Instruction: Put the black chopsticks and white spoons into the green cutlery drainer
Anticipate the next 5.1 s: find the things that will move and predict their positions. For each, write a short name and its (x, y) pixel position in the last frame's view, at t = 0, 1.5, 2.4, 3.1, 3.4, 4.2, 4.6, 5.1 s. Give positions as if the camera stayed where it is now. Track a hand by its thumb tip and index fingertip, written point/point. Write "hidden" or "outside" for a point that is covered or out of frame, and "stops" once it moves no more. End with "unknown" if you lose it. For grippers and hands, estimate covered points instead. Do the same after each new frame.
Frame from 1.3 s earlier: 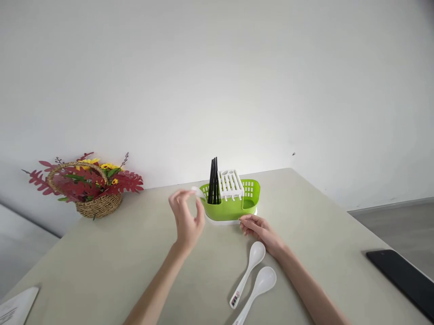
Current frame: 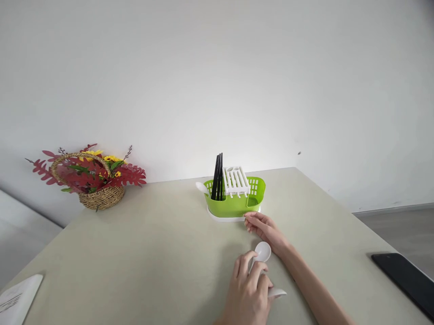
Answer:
white spoon: (271, 293) (208, 195) (205, 193) (208, 182) stops
white spoon: (261, 254) (261, 254) (261, 254) (261, 254) (261, 254) (222, 283) (210, 292) (183, 199)
left hand: (277, 291)/(271, 293) (210, 198)/(213, 195) (210, 195)/(210, 191) (233, 215)/(235, 211) (271, 266)/(261, 245) (259, 272)/(260, 256) (217, 258)/(228, 250) (173, 186)/(177, 184)

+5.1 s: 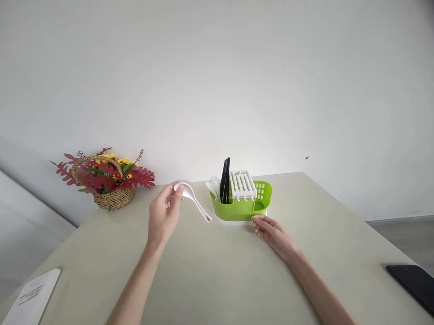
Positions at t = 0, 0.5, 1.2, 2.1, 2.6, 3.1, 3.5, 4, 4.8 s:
green cutlery drainer: (241, 200) (241, 200) (241, 200) (240, 205) (266, 194) (277, 190) (286, 185) stops
white spoon: (193, 200) (214, 189) (268, 179) stops
left hand: (183, 188)/(187, 186) (203, 186)/(209, 182) (203, 199)/(210, 189) (186, 231)/(190, 233) (187, 231)/(191, 232) (187, 231)/(191, 233) (190, 228)/(193, 230) (219, 238)/(225, 240) (218, 243)/(226, 244)
right hand: (257, 219)/(253, 220) (257, 219)/(252, 220) (256, 219)/(252, 219) (253, 219)/(257, 219) (278, 206)/(285, 209) unknown

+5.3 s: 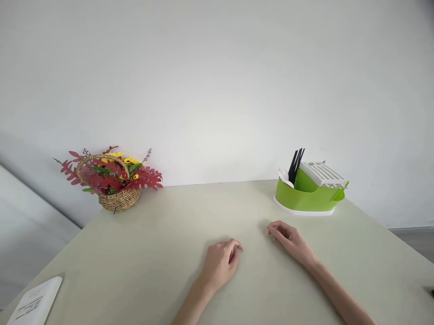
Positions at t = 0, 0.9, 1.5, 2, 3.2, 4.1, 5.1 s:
green cutlery drainer: (311, 190) (311, 190) (311, 190) (311, 190) (309, 191) (275, 200) (246, 220)
left hand: (234, 253)/(242, 253) (234, 252)/(242, 253) (234, 252)/(241, 253) (233, 254)/(241, 253) (233, 254)/(240, 253) (232, 252)/(239, 253) (211, 229)/(204, 233)
right hand: (270, 227)/(269, 233) (270, 227)/(269, 233) (275, 223)/(274, 227) (305, 219)/(313, 213) (318, 218)/(331, 197) (296, 227)/(292, 207) (271, 248)/(262, 231)

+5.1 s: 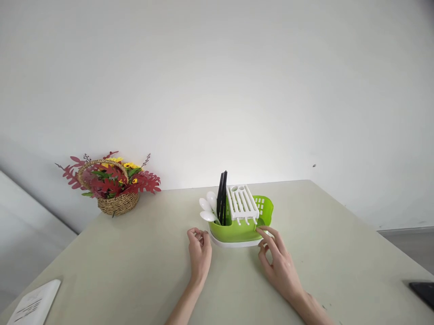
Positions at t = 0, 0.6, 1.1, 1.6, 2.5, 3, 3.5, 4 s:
bunch of black chopsticks: (222, 199) (222, 199) (224, 196) (223, 197) (164, 248) (156, 264) (150, 267) (119, 292)
left hand: (208, 231)/(201, 235) (221, 198)/(211, 189) (235, 177)/(222, 164) (229, 172)/(229, 182) (157, 215)/(154, 244) (151, 226)/(148, 251) (164, 246)/(160, 260) (141, 265)/(140, 259)

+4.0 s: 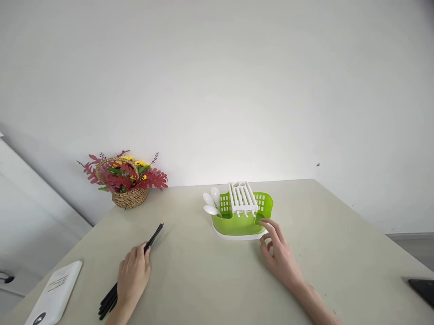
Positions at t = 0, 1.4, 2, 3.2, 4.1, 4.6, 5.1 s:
white spoon: (210, 200) (210, 200) (213, 197) (214, 199) (219, 197) (193, 174) (156, 245)
white spoon: (216, 197) (216, 197) (218, 195) (217, 197) (223, 196) (195, 176) (160, 241)
white spoon: (212, 210) (212, 210) (212, 210) (216, 208) (220, 203) (198, 167) (165, 240)
left hand: (150, 251)/(149, 247) (214, 188)/(208, 181) (218, 190)/(219, 188) (217, 194)/(218, 193) (222, 186)/(216, 197) (174, 147)/(182, 159) (173, 201)/(169, 214)

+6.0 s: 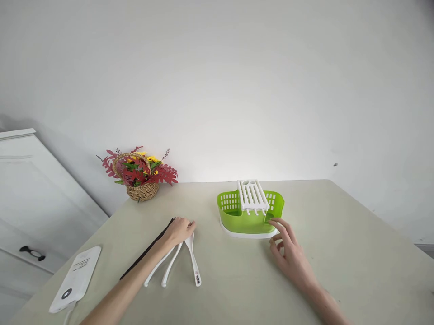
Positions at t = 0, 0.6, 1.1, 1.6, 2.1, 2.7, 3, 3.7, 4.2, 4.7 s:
green cutlery drainer: (250, 211) (250, 211) (246, 211) (215, 198) (182, 194) stops
white spoon: (160, 258) (164, 254) (167, 251) stops
white spoon: (173, 258) (180, 251) stops
left hand: (195, 222)/(187, 237) (202, 213)/(194, 222) (283, 216)/(272, 191) (215, 193)/(219, 181) (183, 189)/(183, 178) (267, 246)/(268, 252) (268, 241)/(268, 250) (270, 246)/(269, 250) stops
right hand: (274, 241)/(267, 226) (274, 241)/(268, 225) (272, 240)/(268, 224) (275, 240)/(271, 223) (271, 241)/(265, 230) (269, 241)/(265, 234) (267, 243)/(262, 244) (268, 245)/(264, 251) stops

